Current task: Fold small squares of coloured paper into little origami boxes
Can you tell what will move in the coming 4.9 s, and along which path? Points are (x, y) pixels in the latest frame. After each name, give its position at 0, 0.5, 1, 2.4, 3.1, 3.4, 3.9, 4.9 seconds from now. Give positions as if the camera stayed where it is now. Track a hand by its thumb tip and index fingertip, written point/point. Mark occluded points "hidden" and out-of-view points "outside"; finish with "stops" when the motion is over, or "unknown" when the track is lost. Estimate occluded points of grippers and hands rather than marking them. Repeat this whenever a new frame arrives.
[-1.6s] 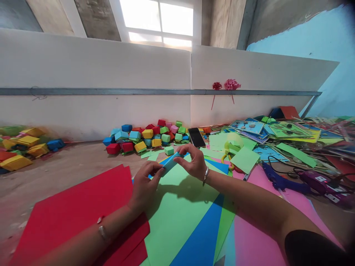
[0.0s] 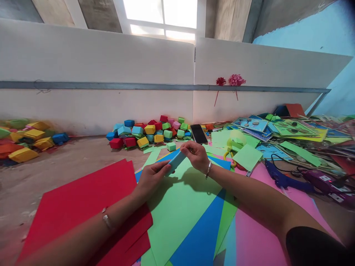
light blue folded paper: (176, 161) (178, 161) (178, 164) (173, 175) (175, 180) (176, 185) (173, 176) (165, 159)
left hand: (173, 165)/(173, 164) (173, 164)/(175, 168) (172, 166)/(173, 172) (167, 161)/(164, 165) (172, 163)/(167, 166) (173, 164)/(169, 168) (175, 165)/(171, 164) (170, 163)/(171, 161)
right hand: (179, 148)/(182, 153) (185, 143)/(189, 150) (182, 146)/(186, 154) (169, 161)/(173, 166) (170, 160)/(172, 165) (170, 162)/(171, 165) (172, 157)/(172, 159) (173, 164)/(170, 163)

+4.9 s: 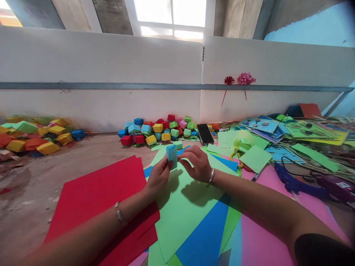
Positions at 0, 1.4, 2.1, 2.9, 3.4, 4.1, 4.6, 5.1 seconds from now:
light blue folded paper: (172, 157) (181, 164) (177, 159) (175, 175) (181, 163) (182, 171) stops
left hand: (177, 161)/(178, 159) (181, 169)/(183, 173) (174, 160)/(176, 160) (179, 162)/(178, 163) (177, 163)/(175, 165) (174, 179)/(178, 182) (174, 180)/(176, 182) unknown
right hand: (180, 162)/(177, 160) (179, 156)/(180, 159) (179, 155)/(182, 157) (178, 158)/(179, 161) (189, 151)/(190, 152) (184, 166)/(184, 167) (186, 170)/(186, 172) (190, 169)/(188, 168)

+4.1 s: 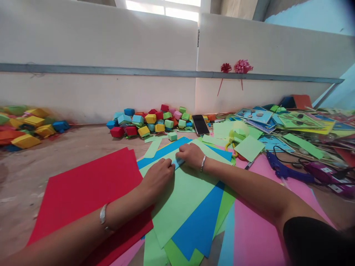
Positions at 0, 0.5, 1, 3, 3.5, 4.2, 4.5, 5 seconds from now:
light blue folded paper: (177, 162) (177, 163) (176, 163) (177, 162) (179, 161) (171, 156) stops
right hand: (179, 156)/(179, 158) (181, 161)/(182, 163) (185, 160)/(183, 158) (188, 159)/(187, 160) (179, 145)/(181, 151) (175, 153)/(171, 143) (179, 153)/(173, 152) (181, 153)/(173, 153)

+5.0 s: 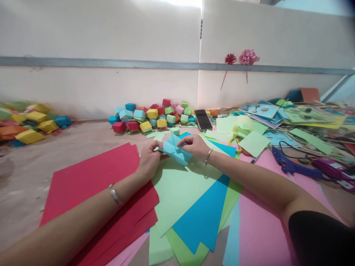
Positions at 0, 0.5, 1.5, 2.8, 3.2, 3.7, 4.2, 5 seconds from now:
light blue folded paper: (175, 150) (176, 149) (182, 153) (177, 154) (176, 153) (175, 152) (175, 145) (176, 145)
left hand: (167, 152)/(162, 150) (169, 152)/(169, 150) (182, 167)/(175, 160) (169, 153)/(174, 152) (168, 154)/(171, 149) (168, 153)/(167, 141) (171, 146)/(164, 136) (175, 147)/(171, 147)

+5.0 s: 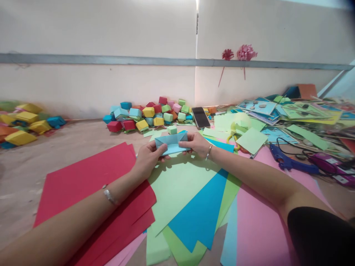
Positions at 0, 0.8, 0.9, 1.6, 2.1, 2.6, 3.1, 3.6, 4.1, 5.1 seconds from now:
light blue folded paper: (172, 143) (174, 147) (174, 147) (172, 145) (161, 144) (169, 146) (171, 145) (173, 150) stops
left hand: (172, 145)/(167, 146) (164, 146)/(167, 144) (163, 144)/(167, 144) (164, 142)/(158, 136) (171, 145)/(174, 142) (172, 150)/(175, 142) (172, 150)/(176, 149) (172, 151)/(176, 153) (168, 146)/(167, 147) (169, 148)/(168, 146)
right hand: (175, 146)/(180, 143) (180, 146)/(175, 145) (181, 146)/(175, 145) (177, 152)/(182, 148) (171, 152)/(175, 148) (171, 146)/(171, 147) (172, 145)/(176, 145) (176, 142)/(181, 149) (175, 145)/(176, 138) (172, 148)/(172, 147)

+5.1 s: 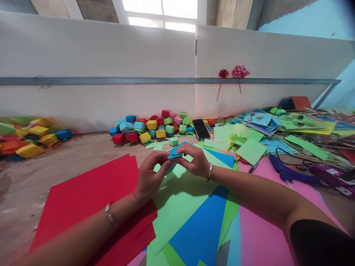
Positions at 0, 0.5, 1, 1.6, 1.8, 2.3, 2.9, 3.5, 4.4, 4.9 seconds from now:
light blue folded paper: (174, 161) (173, 164) (173, 164) (172, 165) (172, 166) (172, 168) (173, 162) (172, 148) (173, 153) (175, 158)
left hand: (171, 160)/(170, 158) (170, 160)/(168, 161) (168, 161)/(169, 162) (168, 160)/(167, 163) (168, 159)/(167, 162) (171, 159)/(167, 163) (173, 160)/(169, 159) (167, 153)/(167, 163) (167, 161)/(175, 153) (164, 162)/(174, 153)
right hand: (173, 159)/(174, 158) (172, 163)/(172, 158) (173, 161)/(173, 158) (174, 160)/(173, 160) (174, 158)/(171, 159) (173, 159)/(171, 161) (174, 152)/(174, 154) (178, 154)/(178, 158) (179, 150)/(173, 153) (178, 154)/(183, 160)

